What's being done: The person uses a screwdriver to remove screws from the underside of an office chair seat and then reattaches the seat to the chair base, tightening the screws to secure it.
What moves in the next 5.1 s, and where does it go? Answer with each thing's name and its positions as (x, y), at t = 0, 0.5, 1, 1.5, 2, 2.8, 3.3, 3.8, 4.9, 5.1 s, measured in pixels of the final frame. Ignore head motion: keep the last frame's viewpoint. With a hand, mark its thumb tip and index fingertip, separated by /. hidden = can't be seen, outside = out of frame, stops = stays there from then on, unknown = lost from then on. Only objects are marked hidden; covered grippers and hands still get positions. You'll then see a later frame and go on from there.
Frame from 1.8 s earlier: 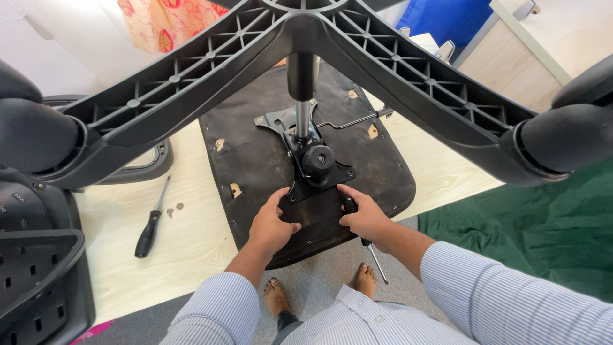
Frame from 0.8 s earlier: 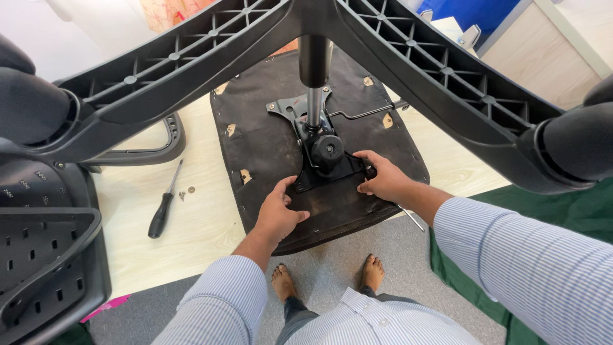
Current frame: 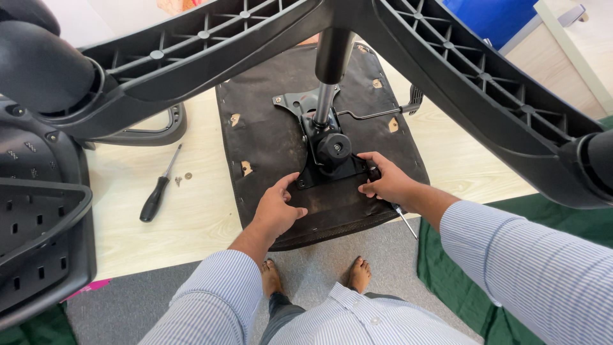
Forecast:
black-handled screwdriver: (393, 203) (393, 203) (393, 204) (392, 204) (370, 198) (333, 202) (369, 212) (393, 195) (410, 193) (406, 187)
small silver screw: hidden hidden hidden hidden hidden hidden (332, 186) (358, 164) (361, 169) (361, 169)
left hand: (305, 214)/(295, 174) (306, 213)/(296, 174) (307, 215)/(296, 173) (304, 216)/(296, 174) (274, 189)/(282, 175) (306, 185)/(315, 191) (324, 190)/(333, 189) (311, 204)/(320, 201) (317, 210)/(324, 208) (317, 211)/(324, 209)
right hand: (360, 191)/(357, 159) (360, 190)/(358, 157) (362, 190)/(359, 157) (360, 191)/(359, 155) (343, 183)/(346, 168) (313, 205)/(313, 192) (338, 187)/(338, 187) (362, 162)/(365, 167) (360, 171)/(374, 175) (360, 172)/(376, 175)

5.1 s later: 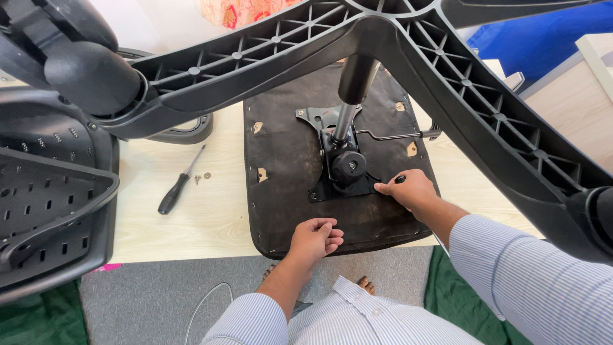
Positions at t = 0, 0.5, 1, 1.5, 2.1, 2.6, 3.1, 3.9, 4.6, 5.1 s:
black-handled screwdriver: (420, 209) (417, 217) (414, 211) (414, 210) (407, 203) (424, 175) (418, 174) (415, 170) (413, 166) (400, 164)
left hand: (328, 223)/(335, 222) (302, 201)/(298, 193) (307, 211)/(307, 183) (309, 215)/(309, 185) (305, 213)/(307, 181) (324, 208)/(321, 198) (374, 214)/(360, 185) (390, 222)/(375, 188) (373, 230)/(369, 190) (353, 216)/(349, 182)
right hand: (374, 188)/(390, 194) (383, 190)/(386, 185) (376, 201)/(387, 183) (376, 201)/(387, 184) (385, 187)/(392, 173) (423, 159)/(444, 152) (415, 164)/(423, 152) (410, 159)/(417, 146) (420, 148)/(422, 122) (406, 152)/(404, 127)

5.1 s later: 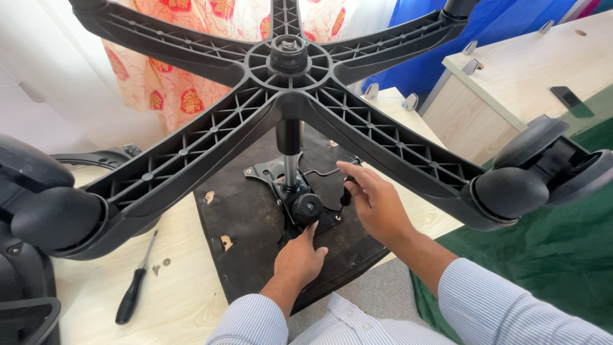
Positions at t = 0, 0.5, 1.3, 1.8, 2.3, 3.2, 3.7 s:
left hand: (324, 252)/(311, 221) (340, 220)/(335, 209) (350, 202)/(342, 193) (352, 202)/(341, 194) stops
right hand: (346, 184)/(338, 163) (339, 190)/(338, 171) (341, 192)/(339, 175) (341, 189)/(342, 172) (341, 188)/(340, 175) (344, 187)/(343, 169) (340, 190)/(341, 176)

